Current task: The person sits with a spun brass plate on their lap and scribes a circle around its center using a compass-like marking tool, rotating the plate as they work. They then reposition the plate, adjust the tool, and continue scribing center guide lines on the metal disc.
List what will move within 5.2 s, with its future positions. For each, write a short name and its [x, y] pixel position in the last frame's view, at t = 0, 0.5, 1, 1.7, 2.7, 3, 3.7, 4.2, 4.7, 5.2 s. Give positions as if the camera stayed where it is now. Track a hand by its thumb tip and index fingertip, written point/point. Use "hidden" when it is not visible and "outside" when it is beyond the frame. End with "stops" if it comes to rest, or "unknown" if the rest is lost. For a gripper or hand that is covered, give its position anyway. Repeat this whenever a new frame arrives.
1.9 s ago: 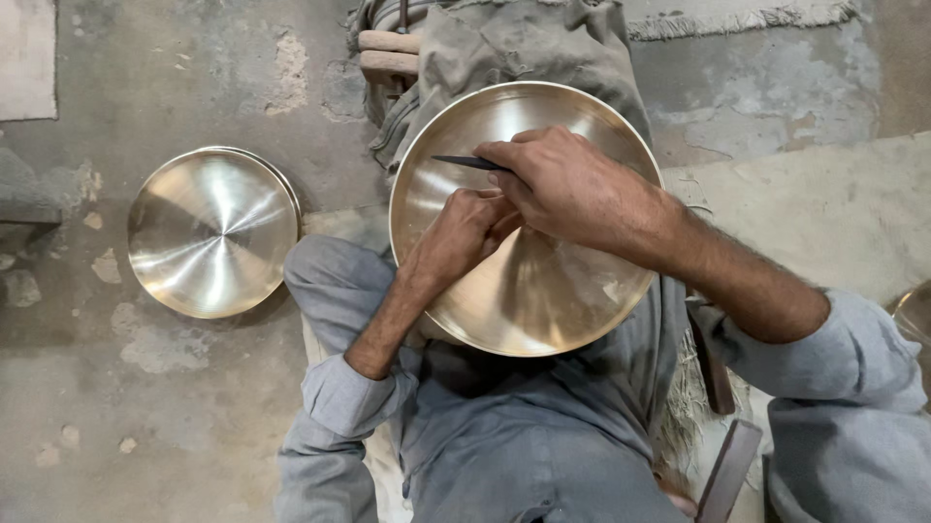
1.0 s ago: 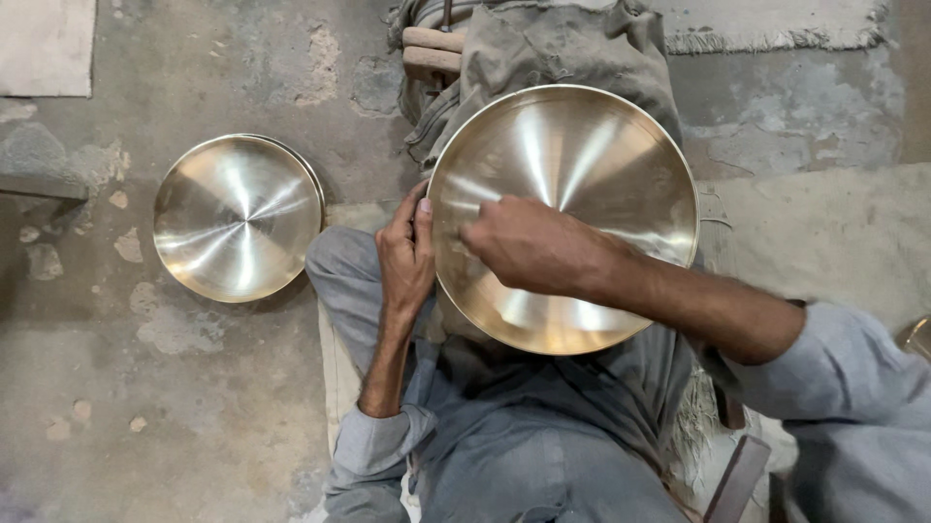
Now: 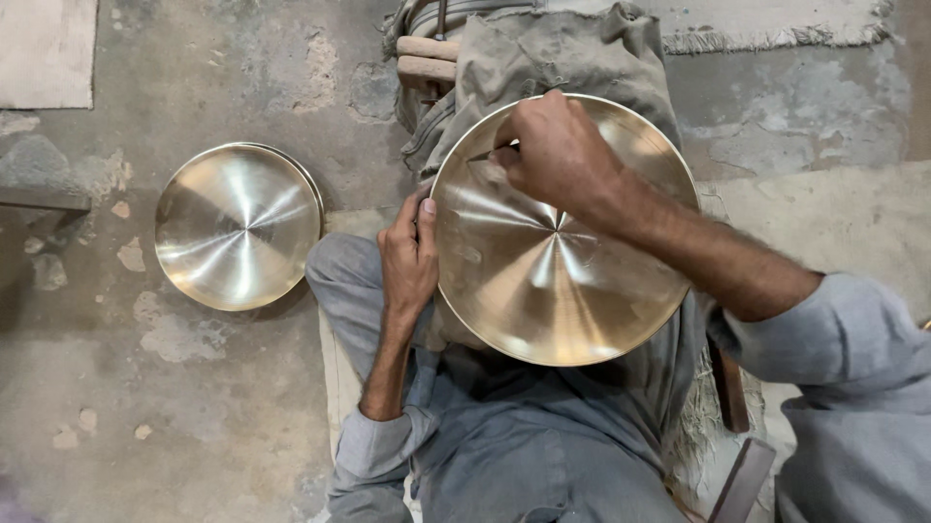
dark pointed scribing tool: [499, 150] [511, 302] [474, 267] hidden [524, 134] [464, 205] [491, 283] [499, 291] [506, 299] [500, 293]
left hand: [427, 200]/[432, 187] [445, 149]/[436, 135] [429, 225]/[431, 251] [430, 212]/[424, 226] [423, 219]/[435, 239] [431, 220]/[434, 227] [433, 166]/[443, 176] [427, 202]/[438, 213] [443, 217]/[445, 227] [441, 200]/[436, 219]
right hand: [512, 150]/[499, 147] [512, 300]/[561, 316] [479, 277]/[473, 274] [487, 232]/[490, 245] [544, 141]/[547, 146] [491, 217]/[492, 223] [488, 274]/[499, 282] [519, 179]/[520, 187] [517, 296]/[542, 305] [504, 273]/[524, 280]

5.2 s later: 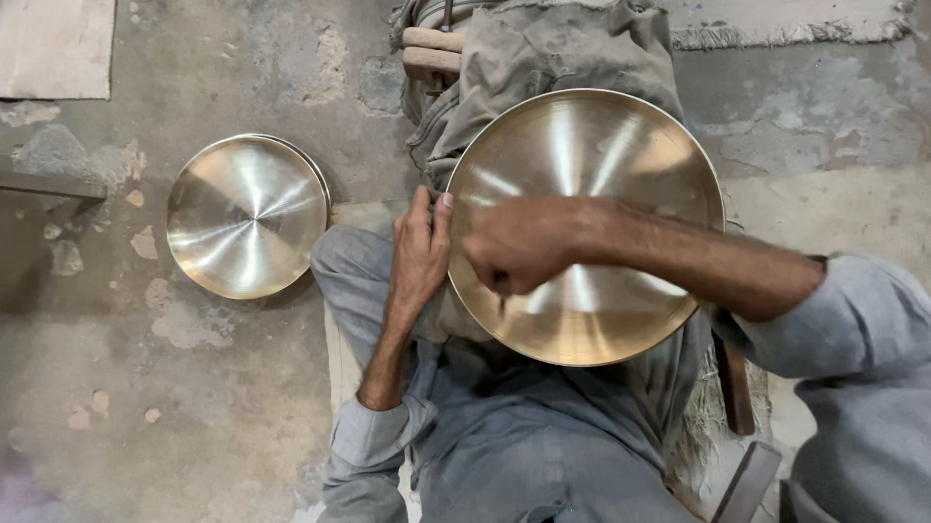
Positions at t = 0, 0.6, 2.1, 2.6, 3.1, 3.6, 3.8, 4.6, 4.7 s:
large round brass plate: [583, 227] [579, 230] [576, 226] [575, 229] [584, 248] [586, 248] stops
dark pointed scribing tool: [502, 288] [477, 234] [481, 257] [511, 297] [521, 170] [497, 231] [515, 302] [540, 154] [511, 172]
left hand: [446, 193]/[441, 213] [447, 189]/[442, 200] [442, 204]/[422, 186] [455, 148]/[443, 130] [448, 220]/[447, 222] [452, 212]/[453, 210] [457, 197]/[459, 193] [469, 176]/[468, 176] [469, 173]/[468, 174]
right hand: [507, 267]/[527, 275] [495, 246]/[514, 261] [499, 262]/[501, 265] [517, 289]/[531, 294] [538, 165]/[534, 180] [519, 232]/[506, 241] [521, 300]/[555, 308] [576, 152]/[568, 162] [525, 195]/[521, 187]

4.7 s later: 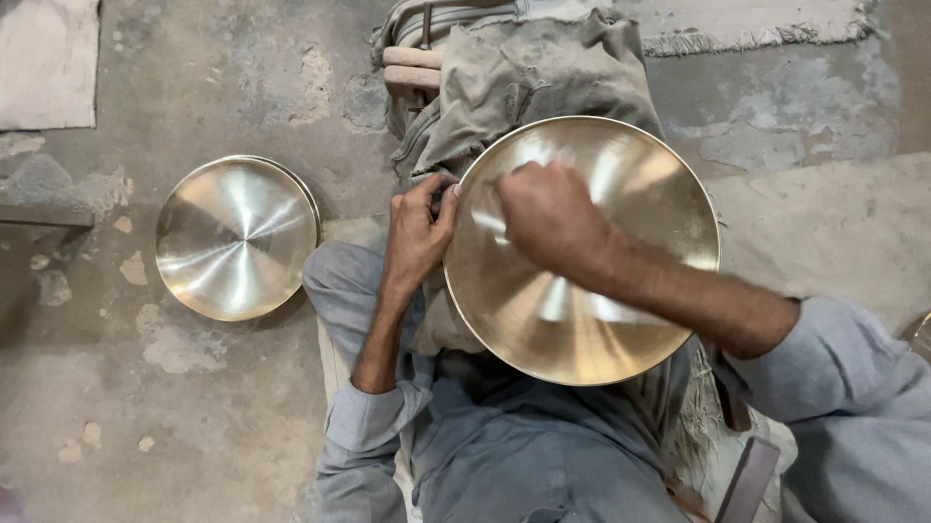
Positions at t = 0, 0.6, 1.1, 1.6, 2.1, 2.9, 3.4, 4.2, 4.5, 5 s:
dark pointed scribing tool: [498, 182] [521, 310] [544, 149] [528, 327] [525, 315] [530, 156] [520, 311] [561, 144] [482, 212] [533, 253]
left hand: [456, 185]/[456, 186] [464, 173]/[464, 168] [457, 182]/[459, 176] [465, 172]/[466, 164] [446, 242]/[446, 256] [448, 229]/[450, 225] [455, 205]/[459, 205] [457, 193]/[456, 185] [458, 189]/[456, 182] [444, 191]/[446, 183]
right hand: [512, 204]/[508, 196] [525, 303]/[557, 304] [563, 154]/[571, 166] [528, 327]/[580, 325] [530, 321]/[528, 322] [545, 166]/[553, 167] [520, 314]/[567, 319] [585, 138]/[581, 160] [507, 210]/[494, 214] [528, 265]/[512, 262]

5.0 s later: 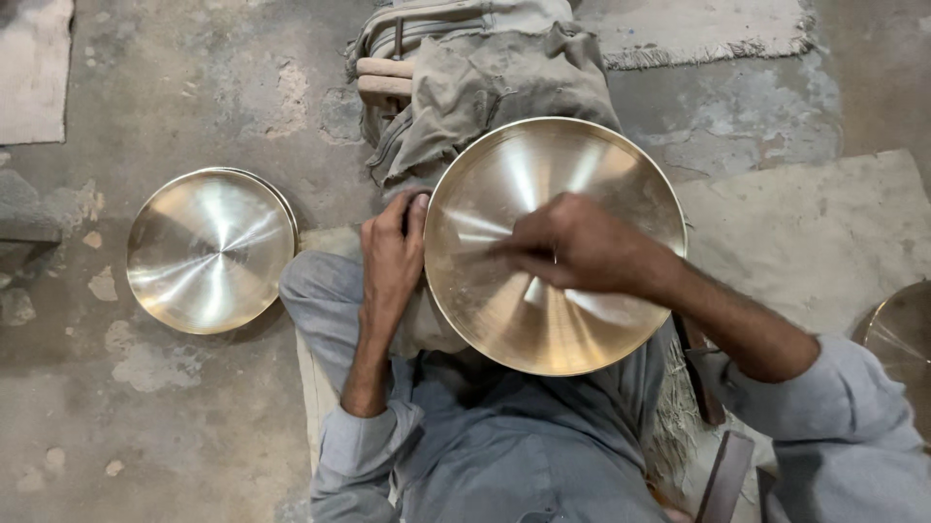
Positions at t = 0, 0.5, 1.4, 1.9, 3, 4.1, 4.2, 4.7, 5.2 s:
dark pointed scribing tool: [509, 254] [538, 190] [517, 196] [517, 206] [510, 200] [526, 201] [534, 201] [520, 195] [523, 187]
left hand: [421, 197]/[423, 190] [477, 223]/[469, 170] [458, 225]/[459, 205] [453, 222]/[456, 198] [446, 222]/[454, 199] [518, 238]/[511, 215] [522, 230]/[508, 219] [530, 236]/[520, 191] [535, 228]/[520, 185]
right hand: [505, 266]/[489, 263] [546, 203]/[525, 182] [527, 238]/[542, 228] [499, 230]/[510, 241] [481, 219]/[499, 236] [523, 204]/[521, 194] [526, 207]/[527, 183] [512, 215]/[521, 188] [514, 205]/[523, 179]

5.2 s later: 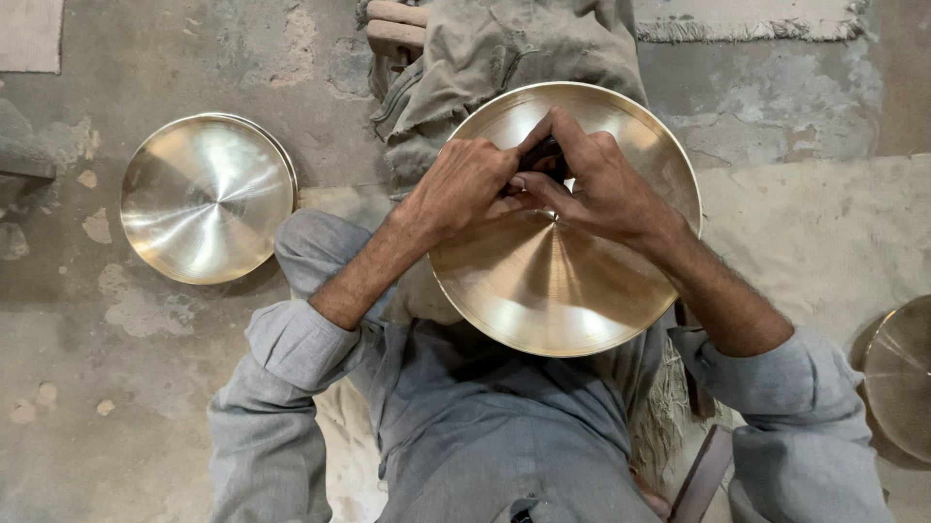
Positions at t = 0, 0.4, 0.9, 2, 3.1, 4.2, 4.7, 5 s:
dark pointed scribing tool: [534, 160] [531, 160] [530, 159] [527, 191] [537, 205] hidden [496, 204] [493, 237]
left hand: [542, 204]/[531, 158] [539, 203]/[521, 161] [536, 206]/[536, 140] [418, 221]/[416, 207] [498, 231]/[505, 207] [444, 210]/[435, 221] [444, 245]/[427, 264] [445, 229]/[433, 244]
right hand: [522, 178]/[534, 151] [517, 178]/[528, 151] [514, 178]/[527, 150] [526, 201]/[532, 191] [574, 190]/[564, 202] [505, 232]/[529, 248] [512, 208]/[528, 218] [516, 238]/[536, 254]

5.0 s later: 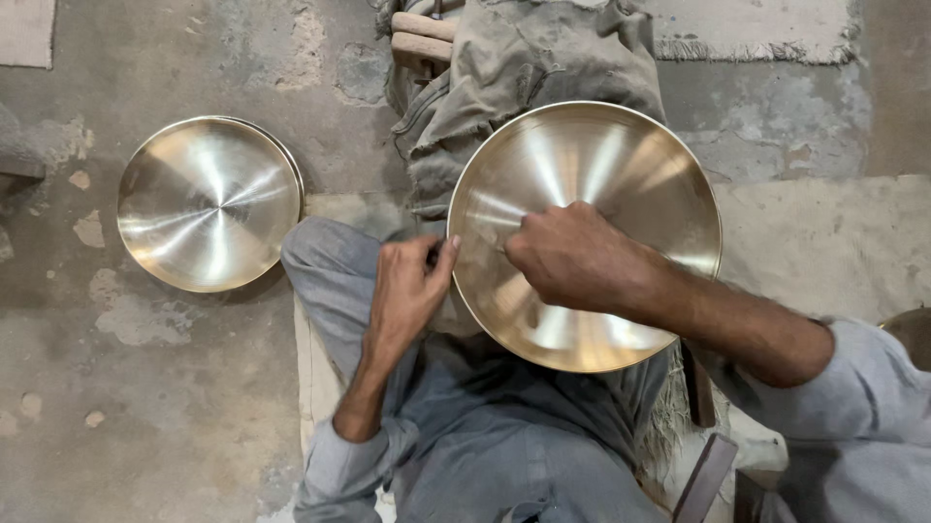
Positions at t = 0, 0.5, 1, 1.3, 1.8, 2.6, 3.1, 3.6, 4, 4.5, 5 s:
dark pointed scribing tool: [503, 248] [532, 292] [515, 196] [512, 214] [508, 244] [518, 280] [512, 208] [519, 280] [504, 238] [505, 244] [505, 251]
left hand: [456, 240]/[442, 254] [458, 253]/[442, 271] [459, 262]/[446, 282] [455, 205]/[440, 222] [459, 271]/[439, 289] [475, 151]/[453, 167] [459, 264]/[444, 280] [475, 157]/[455, 169] [454, 264]/[436, 281] [465, 169]/[445, 181] [453, 265]/[443, 277]
right hand: [527, 250]/[546, 266] [540, 286]/[563, 289] [542, 184]/[543, 196] [523, 256]/[546, 260] [511, 244]/[524, 243] [537, 272]/[567, 279] [526, 192]/[529, 200] [533, 284]/[556, 291] [514, 231]/[525, 232] [523, 236]/[537, 245] [519, 242]/[531, 245]

